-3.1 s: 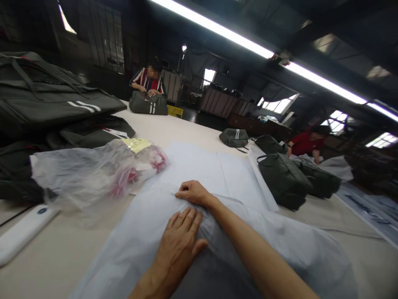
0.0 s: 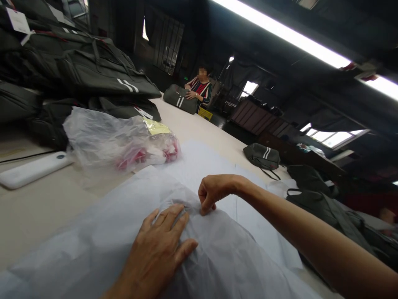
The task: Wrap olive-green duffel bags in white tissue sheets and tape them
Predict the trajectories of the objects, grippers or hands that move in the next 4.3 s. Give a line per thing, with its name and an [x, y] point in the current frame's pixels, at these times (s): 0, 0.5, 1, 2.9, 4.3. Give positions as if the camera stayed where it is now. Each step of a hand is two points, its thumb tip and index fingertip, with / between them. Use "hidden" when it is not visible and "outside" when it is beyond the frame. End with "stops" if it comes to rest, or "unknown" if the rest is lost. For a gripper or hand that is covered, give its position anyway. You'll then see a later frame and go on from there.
duffel bag wrapped in white tissue: [193, 266] [197, 241] [196, 239] outside outside
left hand: [191, 237]/[189, 215] [188, 247]/[186, 217] [185, 253]/[185, 220] outside outside
right hand: [205, 216]/[208, 211] [204, 216]/[189, 193] [205, 201]/[189, 195] unknown

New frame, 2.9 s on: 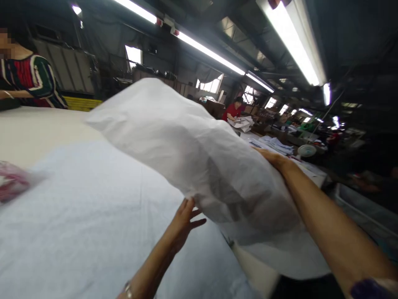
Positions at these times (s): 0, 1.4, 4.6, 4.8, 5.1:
duffel bag wrapped in white tissue: [215, 170] [234, 196] stops
white tissue sheet: [75, 216] [75, 216] [75, 216] outside outside
left hand: [191, 196]/[200, 195] outside [103, 256]/[106, 226] [110, 231]/[113, 211] [108, 224]/[112, 224]
right hand: [234, 142]/[226, 146] [196, 274]/[192, 252] unknown

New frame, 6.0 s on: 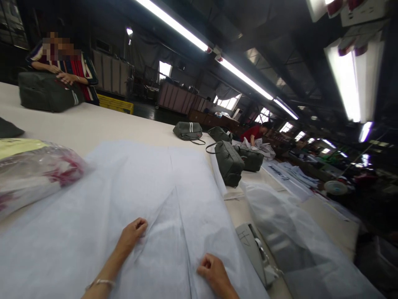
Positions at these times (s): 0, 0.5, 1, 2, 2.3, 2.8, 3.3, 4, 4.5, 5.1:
white tissue sheet: [106, 220] [102, 224] [98, 232] [100, 228] [108, 218] [114, 211] [108, 208] [116, 207] [115, 205] [121, 202]
white tissue sheet: [208, 224] [209, 225] [200, 221] [200, 212] [200, 210] [204, 204] [201, 210] stops
left hand: [147, 224]/[146, 228] [148, 224]/[146, 227] [147, 223]/[145, 227] [145, 222]/[143, 227] [143, 216]/[145, 225] [161, 208]/[162, 196] [143, 205]/[141, 193] [153, 222]/[154, 205] [152, 225]/[153, 208] [157, 222]/[157, 206]
right hand: [202, 271]/[202, 270] [205, 283]/[208, 282] [183, 270]/[179, 266] unknown

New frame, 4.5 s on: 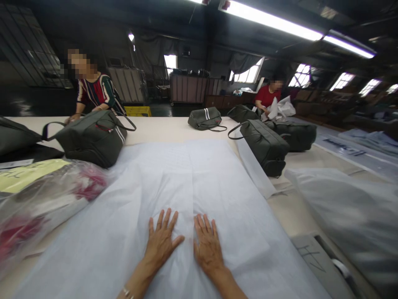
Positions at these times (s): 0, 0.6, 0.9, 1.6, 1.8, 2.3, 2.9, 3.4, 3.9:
left hand: [177, 234]/[176, 213] [181, 232]/[179, 212] [185, 219]/[184, 204] [186, 222]/[184, 202] [187, 222]/[183, 201] [186, 222]/[186, 201] [188, 217]/[184, 198] [185, 217]/[183, 200] [185, 208]/[182, 197]
right hand: [196, 237]/[195, 217] [199, 236]/[194, 218] [199, 236]/[193, 218] [199, 236]/[194, 218] [199, 236]/[195, 218] [193, 233]/[195, 218] [189, 232]/[191, 218] [188, 229]/[190, 217] [388, 288]/[375, 282]

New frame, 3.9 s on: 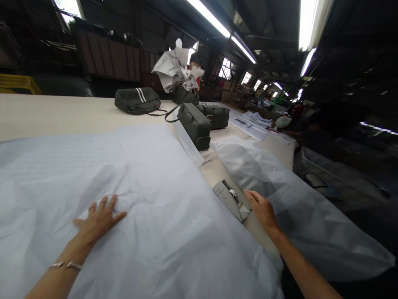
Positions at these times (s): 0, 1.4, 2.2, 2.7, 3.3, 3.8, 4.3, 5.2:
white tissue sheet: [56, 203] [56, 203] [56, 203] [56, 203] [56, 203] [56, 203] outside outside
piece of clear tape: hidden [192, 182] [129, 168] [119, 171] [126, 169] hidden hidden hidden
left hand: [119, 206]/[114, 196] [122, 217]/[117, 198] [131, 219]/[121, 198] [128, 221]/[120, 198] [127, 216]/[117, 195] [119, 296]/[111, 264] outside outside
right hand: [244, 194]/[242, 194] [193, 183]/[198, 187] [126, 174]/[130, 167] [108, 163]/[114, 152] [165, 231]/[161, 215] outside outside outside

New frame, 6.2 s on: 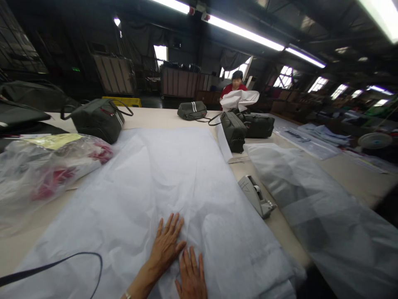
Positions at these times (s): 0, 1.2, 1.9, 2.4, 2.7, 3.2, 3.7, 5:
white tissue sheet: [127, 212] [115, 247] stops
piece of clear tape: hidden [268, 198] [220, 215] [166, 235] [191, 203] [192, 207] [182, 218] [187, 226]
left hand: [181, 240]/[184, 220] [183, 242]/[183, 221] [188, 245]/[186, 221] [189, 244]/[187, 222] [191, 247]/[187, 221] [191, 241]/[186, 220] [182, 222]/[187, 222] [183, 223]/[187, 225]
right hand: [177, 274]/[179, 254] [271, 200]/[270, 203] unknown

